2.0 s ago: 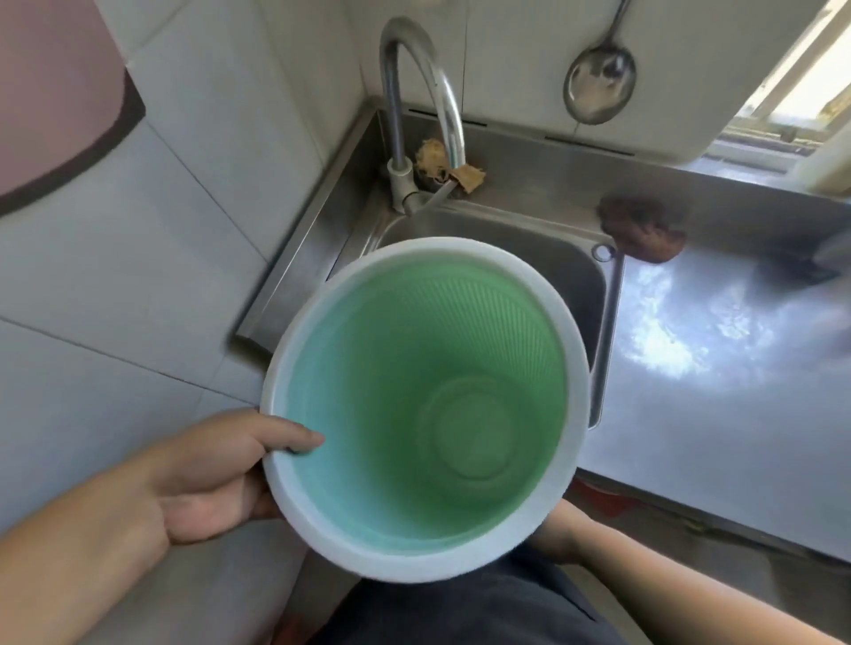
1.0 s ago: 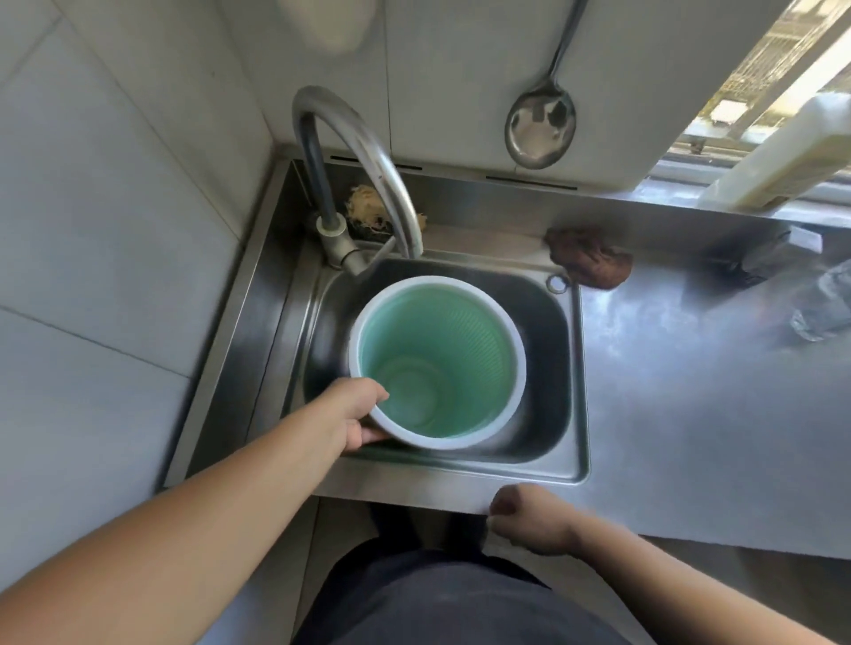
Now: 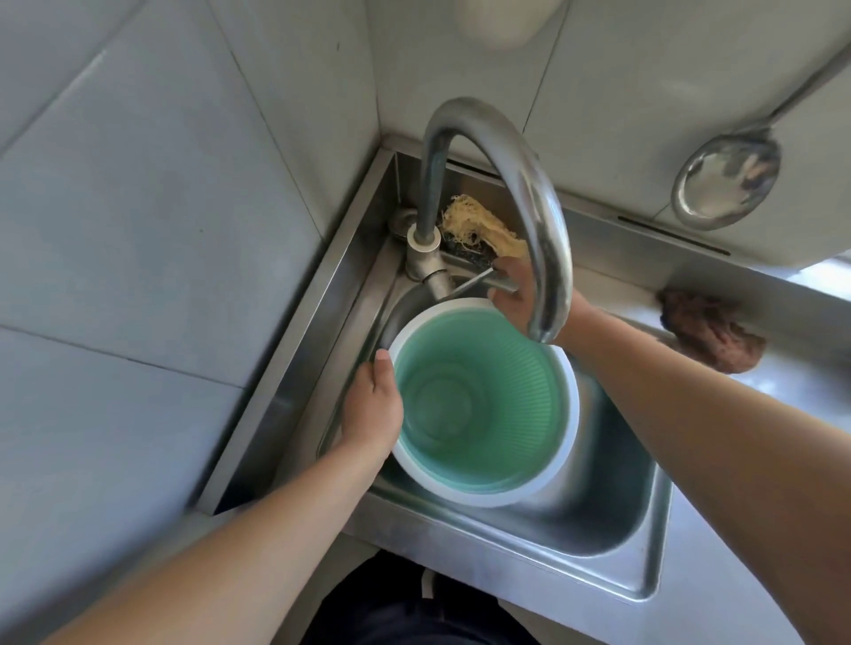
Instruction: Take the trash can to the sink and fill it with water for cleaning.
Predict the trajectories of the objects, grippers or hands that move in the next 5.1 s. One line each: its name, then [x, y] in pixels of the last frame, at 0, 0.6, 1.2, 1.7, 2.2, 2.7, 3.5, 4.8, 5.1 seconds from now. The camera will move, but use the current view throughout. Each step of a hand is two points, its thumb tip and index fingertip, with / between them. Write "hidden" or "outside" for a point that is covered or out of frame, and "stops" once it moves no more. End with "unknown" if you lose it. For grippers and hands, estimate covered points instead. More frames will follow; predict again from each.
green ribbed trash can with white rim: [480, 403] [484, 412] [484, 416] stops
metal faucet lever: [469, 283] [467, 287] [461, 300] [461, 300] [461, 300] [461, 299] [464, 297] [472, 288] [472, 288]
left hand: [377, 350]/[383, 357] [385, 350]/[394, 370] [388, 348]/[401, 377] [389, 348]/[398, 368] [388, 348]/[397, 369] [389, 349]/[399, 370] [389, 348]/[400, 375] [388, 349]/[400, 365] [395, 353]/[401, 367]
right hand: [497, 304]/[498, 279] [500, 296]/[496, 286] [496, 303]/[493, 298] [496, 303]/[493, 298] [496, 304]/[493, 296] [495, 305]/[493, 298] [495, 297]/[491, 295] [528, 317]/[537, 319] [562, 430]/[562, 455]

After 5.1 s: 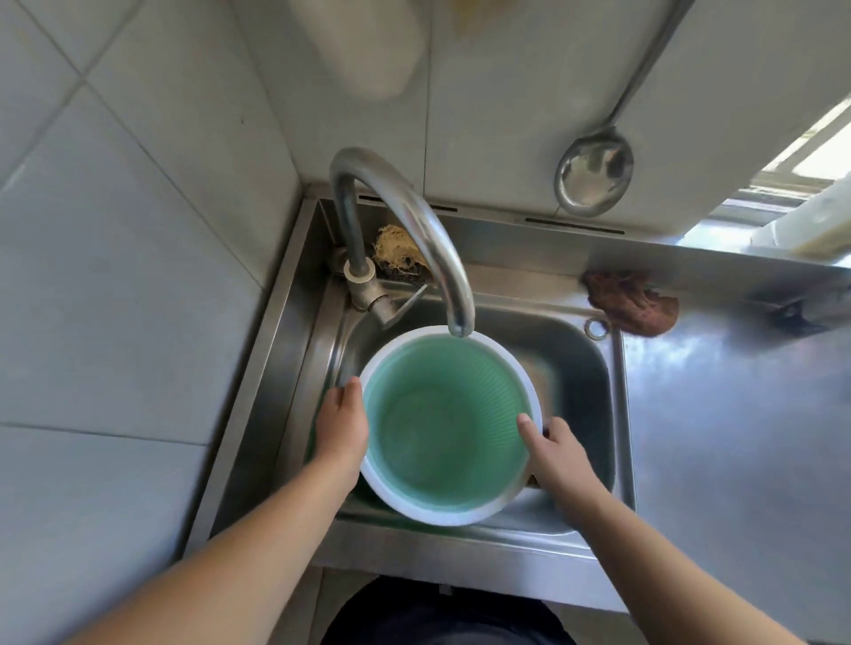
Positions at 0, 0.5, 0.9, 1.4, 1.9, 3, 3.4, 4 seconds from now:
green ribbed trash can with white rim: [448, 426] [500, 398] [489, 425] [472, 409] [490, 403] [519, 404] [499, 421] [491, 424]
left hand: [353, 380]/[363, 393] [394, 346]/[414, 366] [372, 377]/[397, 395] [361, 368]/[385, 382] [374, 369]/[398, 382] [405, 373]/[430, 397] [383, 389]/[408, 406] [374, 391]/[403, 411]
right hand: [519, 417]/[526, 440] [604, 364]/[580, 392] [596, 385]/[569, 409] [581, 363]/[560, 391] [595, 357]/[580, 391] [616, 351]/[606, 391] [594, 367]/[586, 404] [589, 367]/[589, 400]

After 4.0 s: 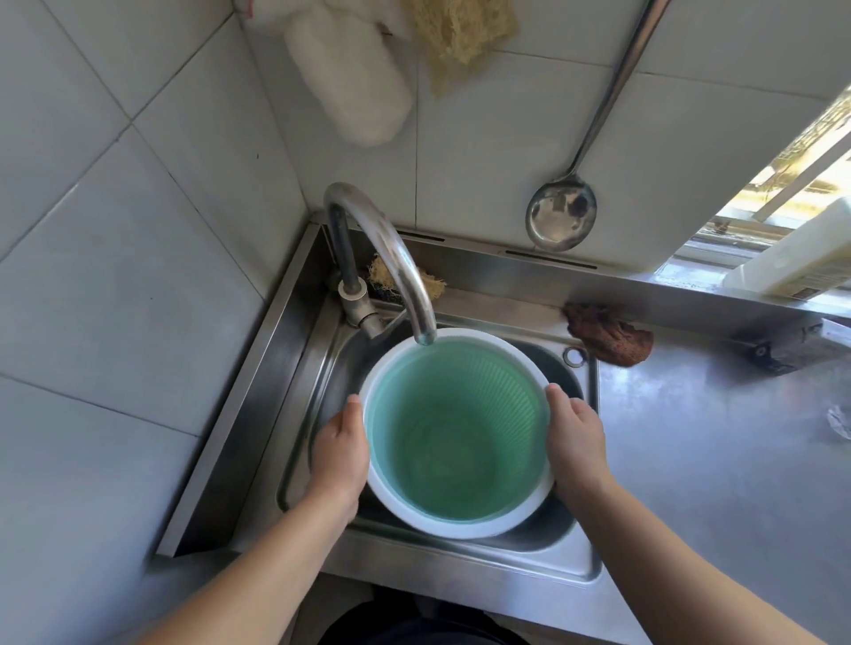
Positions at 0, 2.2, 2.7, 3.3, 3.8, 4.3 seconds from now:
green ribbed trash can with white rim: [457, 434] [640, 553] [646, 549] [655, 545] [643, 534] [576, 466]
left hand: [352, 396]/[377, 417] [497, 520]/[505, 517] unknown
right hand: [550, 386]/[550, 417] [642, 421]/[648, 413] unknown

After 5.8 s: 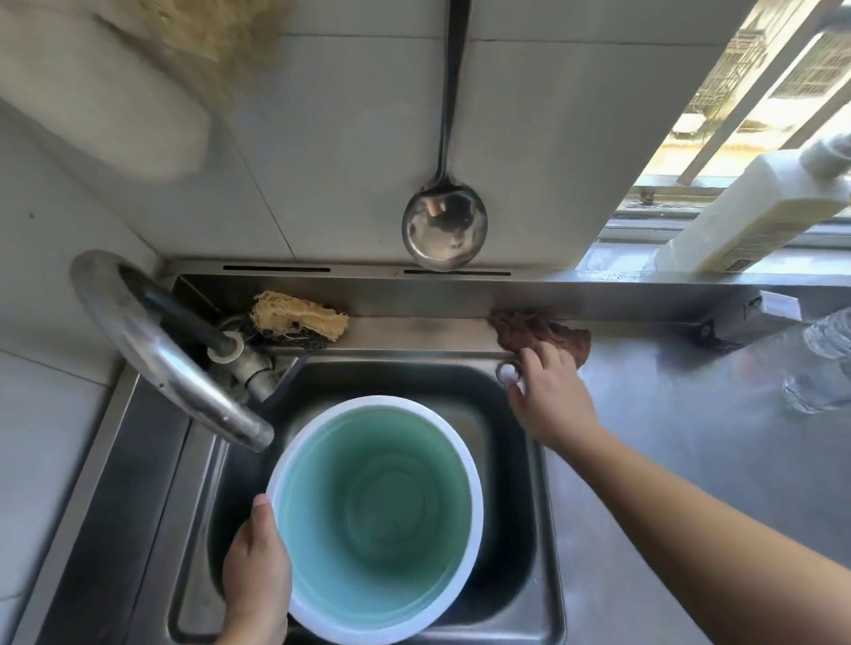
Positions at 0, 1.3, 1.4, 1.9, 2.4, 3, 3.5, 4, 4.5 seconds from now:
green ribbed trash can with white rim: [375, 519] [381, 517] [382, 516] [378, 516] [381, 516] [382, 499] [379, 521] [382, 510] [386, 514]
brown cleaning cloth: [545, 339] [557, 386] [543, 404] [385, 489] [374, 430] [312, 509] [372, 589] [431, 470] [436, 508]
left hand: [260, 497]/[285, 508] [255, 500]/[278, 508] [257, 499]/[283, 502] [256, 500]/[280, 504] [263, 501]/[283, 496] [263, 493]/[293, 494] [262, 496]/[287, 523] [271, 493]/[297, 512] [270, 492]/[296, 521]
right hand: [512, 380]/[527, 370] [569, 368]/[551, 378] [555, 367]/[533, 373] [387, 467]/[380, 465] [350, 388]/[362, 423] [303, 499]/[300, 516] [377, 611]/[423, 606] [452, 495]/[438, 464] [419, 559]/[426, 523]

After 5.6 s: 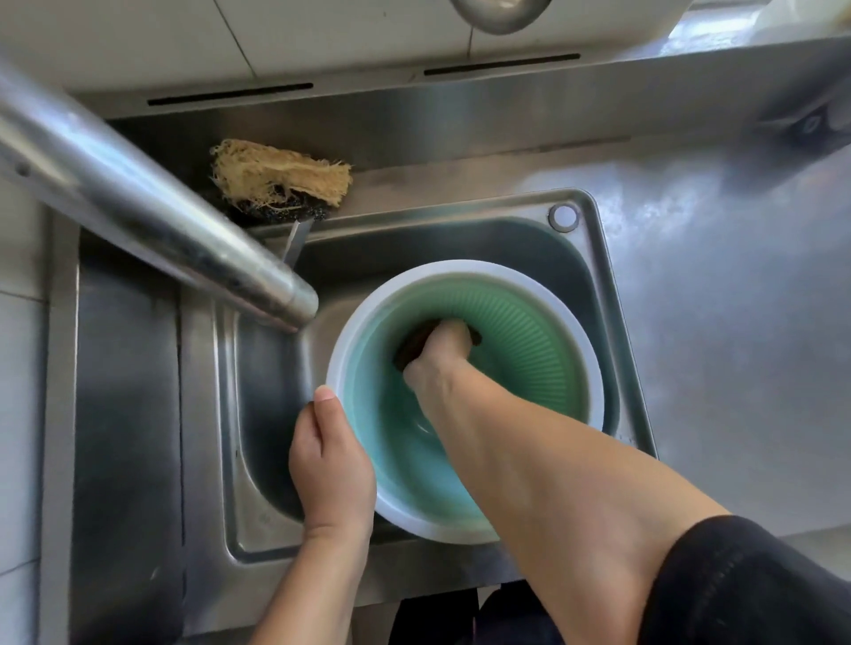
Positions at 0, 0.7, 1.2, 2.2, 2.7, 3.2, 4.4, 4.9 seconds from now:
green ribbed trash can with white rim: [465, 400] [472, 394] [469, 393] [476, 403] [477, 408] [479, 387] [472, 391] [473, 392]
brown cleaning cloth: [425, 342] [421, 359] [512, 389] [480, 385] [421, 374] [443, 313] [477, 459] [485, 323]
left hand: [318, 391]/[353, 403] [332, 383]/[365, 392] [328, 381]/[356, 401] [335, 381]/[363, 413] [333, 380]/[362, 402] [338, 374]/[376, 380] [327, 343]/[360, 360] [332, 343]/[357, 385]
right hand: [439, 324]/[436, 316] [403, 381]/[428, 364] [460, 412]/[455, 372] [476, 419]/[491, 412] [420, 349]/[410, 350] [448, 296]/[427, 295] [483, 473]/[518, 486] [509, 330]/[494, 316]

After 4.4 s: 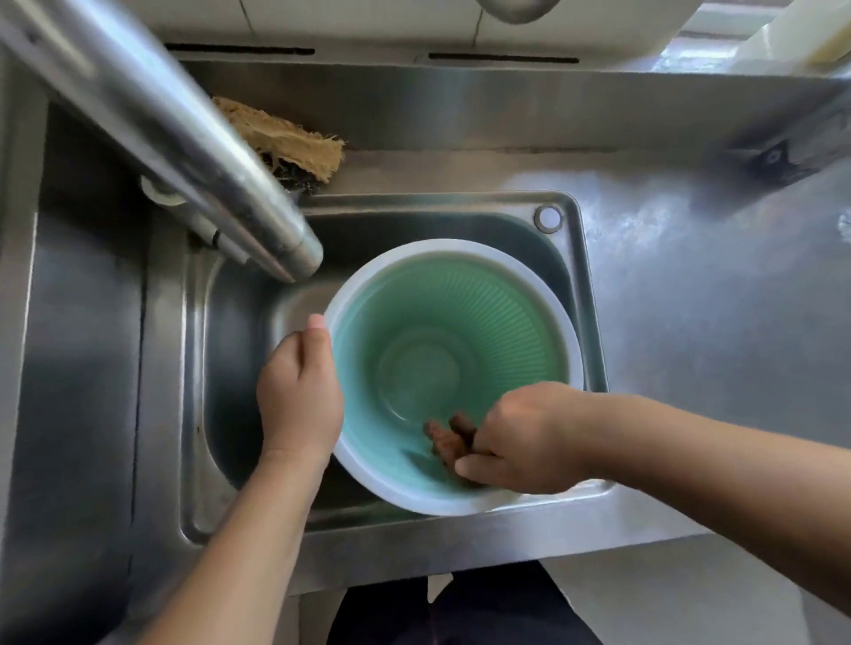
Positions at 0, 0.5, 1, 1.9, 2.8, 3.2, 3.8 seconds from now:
green ribbed trash can with white rim: [452, 376] [454, 378] [472, 392] [460, 379] [453, 387] [452, 397] [448, 392]
brown cleaning cloth: [452, 444] [464, 316] [438, 451] [398, 345] [449, 568] [639, 142] [623, 153]
left hand: [309, 318]/[341, 339] [314, 318]/[336, 364] [342, 316]/[340, 375] [317, 342]/[343, 381] [315, 339]/[342, 373] [319, 339]/[345, 380] [315, 350]/[331, 360]
right hand: [458, 458]/[491, 473] [492, 320]/[477, 306] [447, 451]/[476, 468] [418, 312]/[413, 301] [402, 526]/[431, 481] [578, 184]/[595, 173] [545, 218]/[583, 176]

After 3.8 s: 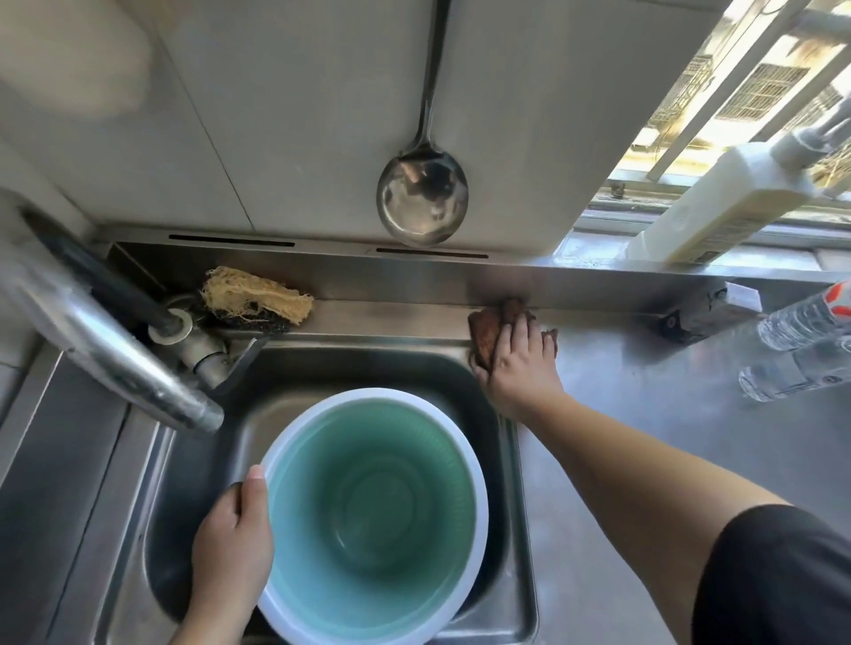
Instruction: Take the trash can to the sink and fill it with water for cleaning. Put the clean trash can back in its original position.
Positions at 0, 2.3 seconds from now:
green ribbed trash can with white rim: [371, 519] outside
brown cleaning cloth: [501, 332] outside
right hand: [475, 362]/[511, 329] outside

